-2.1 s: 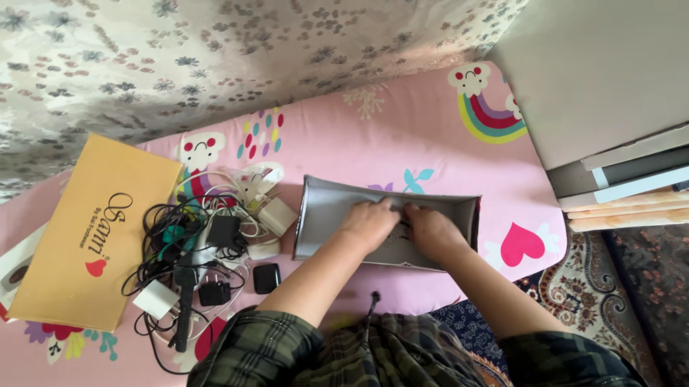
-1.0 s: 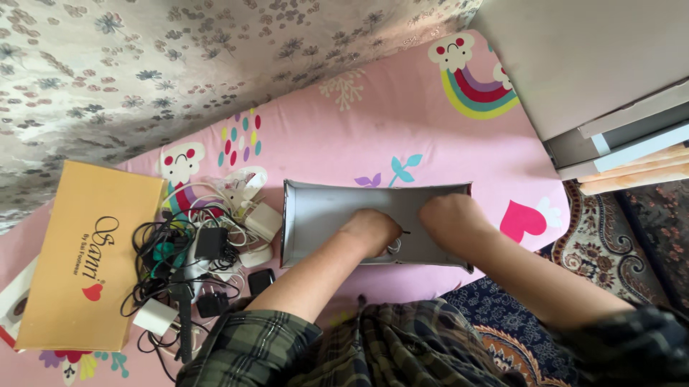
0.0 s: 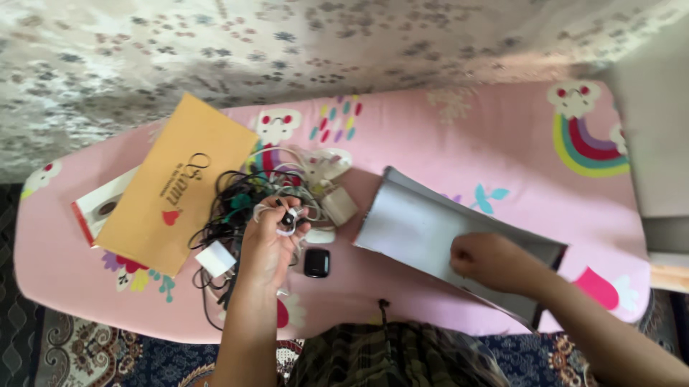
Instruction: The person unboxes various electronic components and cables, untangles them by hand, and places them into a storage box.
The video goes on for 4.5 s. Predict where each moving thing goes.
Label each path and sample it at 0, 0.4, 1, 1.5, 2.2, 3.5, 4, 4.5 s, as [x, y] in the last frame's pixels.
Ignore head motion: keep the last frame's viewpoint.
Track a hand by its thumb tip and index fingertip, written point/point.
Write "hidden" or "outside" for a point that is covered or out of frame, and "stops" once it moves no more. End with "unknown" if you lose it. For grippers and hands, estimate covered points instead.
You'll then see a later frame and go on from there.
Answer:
small bundle of white earphone cable: [282, 218] [319, 185] hidden hidden hidden hidden hidden hidden
left hand: [281, 207]/[283, 202] [317, 191]/[311, 183] [326, 144]/[334, 145] outside outside outside outside outside
right hand: [455, 263]/[462, 263] [336, 196]/[341, 190] [491, 198]/[482, 189] outside outside outside outside outside

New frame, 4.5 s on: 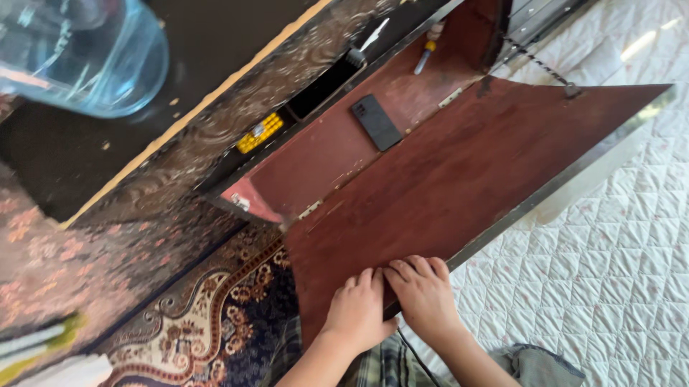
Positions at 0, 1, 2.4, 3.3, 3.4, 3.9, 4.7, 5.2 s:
black padded headboard door: [458, 193] [502, 171] [394, 105] hidden hidden hidden hidden hidden
left hand: [393, 326]/[377, 271] [356, 121]/[346, 104] [280, 266]/[264, 238] outside outside outside outside outside
right hand: [399, 291]/[387, 267] [409, 281]/[398, 269] [282, 153]/[283, 142] outside outside outside outside outside

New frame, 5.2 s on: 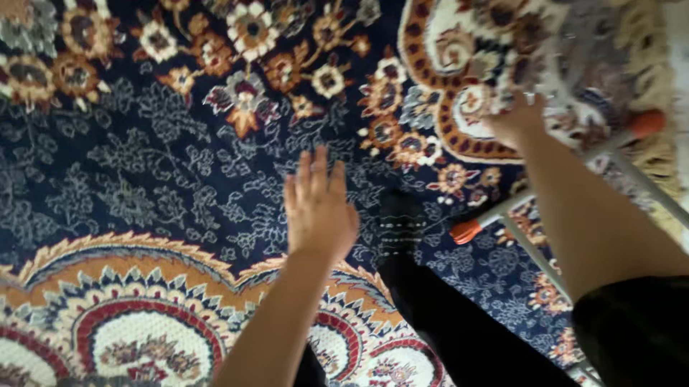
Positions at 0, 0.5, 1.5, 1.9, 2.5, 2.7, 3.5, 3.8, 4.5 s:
clear plastic packaging tray: [560, 59] [449, 97] outside outside hidden hidden outside hidden hidden
left hand: [347, 204]/[335, 159] [372, 187]/[316, 143] outside outside outside outside outside outside outside
right hand: [490, 119]/[510, 97] [406, 189]/[416, 153] outside outside outside outside outside outside outside

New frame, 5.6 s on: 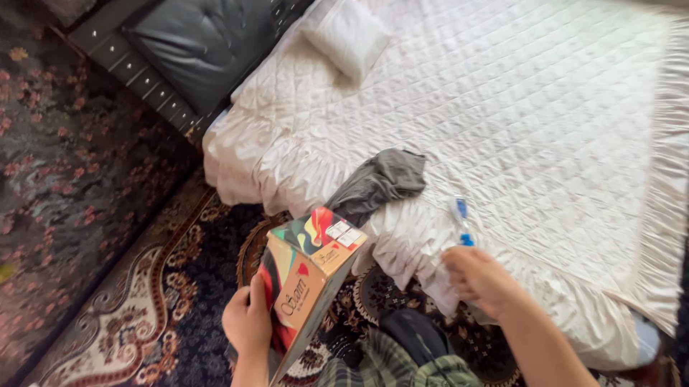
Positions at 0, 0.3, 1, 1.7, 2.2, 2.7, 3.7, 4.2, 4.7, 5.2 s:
colourful cardboard shoebox: [307, 285] [296, 252] [305, 199] [258, 219] outside outside hidden hidden hidden hidden
grey cloth: [379, 183] [379, 183] [390, 216] [296, 272] outside outside outside hidden hidden outside
left hand: [259, 279]/[263, 297] [253, 246]/[259, 264] [284, 197]/[288, 208] [254, 253]/[265, 254] outside outside unknown
right hand: [443, 256]/[459, 270] [422, 214]/[423, 223] [393, 202]/[414, 197] [313, 252]/[294, 228] outside outside unknown

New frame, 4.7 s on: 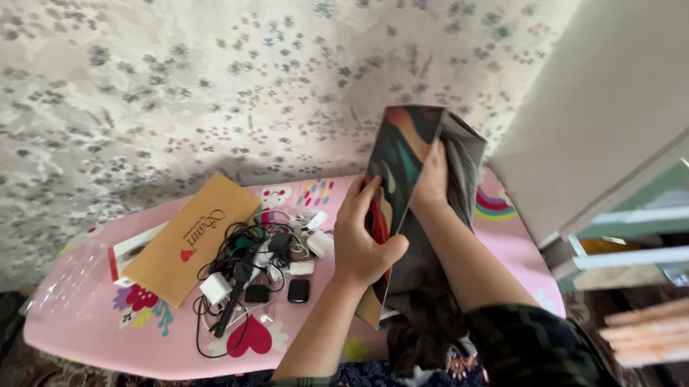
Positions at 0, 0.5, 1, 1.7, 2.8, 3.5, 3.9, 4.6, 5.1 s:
colourful cardboard shoebox: [415, 210] [394, 186] [416, 197] [418, 228] [412, 244] [371, 274] [485, 342] outside outside
grey cloth: [441, 236] [422, 272] [490, 245] [464, 317] [456, 252] [405, 337] outside outside hidden
left hand: [398, 236]/[374, 177] [370, 212]/[341, 161] [410, 234]/[388, 176] [395, 239]/[373, 196] [392, 272]/[376, 220] [329, 299]/[322, 243] outside/[467, 320] outside outside
right hand: [395, 151]/[411, 123] [365, 256]/[359, 253] [432, 185]/[427, 161] [454, 314]/[417, 306] [421, 225]/[417, 193] [356, 371]/[347, 360] [520, 359]/[512, 327] outside unknown

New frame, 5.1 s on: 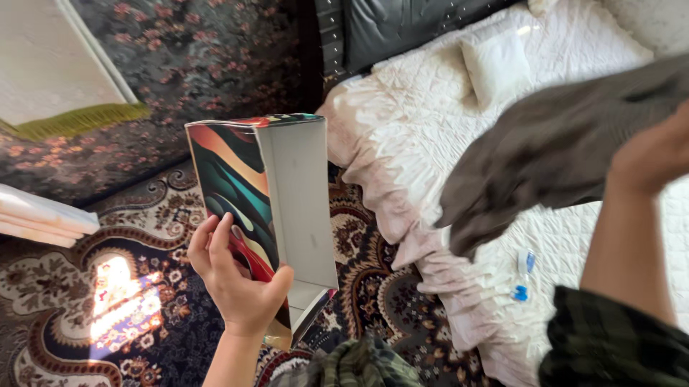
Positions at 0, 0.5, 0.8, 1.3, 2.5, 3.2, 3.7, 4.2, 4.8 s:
colourful cardboard shoebox: [267, 220] [226, 270] [193, 386] outside outside outside outside outside hidden
grey cloth: [549, 151] [534, 200] stops
black smartwatch: outside outside outside outside outside outside outside outside [346, 363]
left hand: [275, 264]/[228, 220] [224, 289]/[167, 283] outside outside outside outside outside outside [345, 343]/[350, 335]
right hand: [661, 106]/[655, 93] [334, 301]/[321, 278] [251, 353]/[248, 354] outside outside outside outside outside [441, 372]/[440, 359]

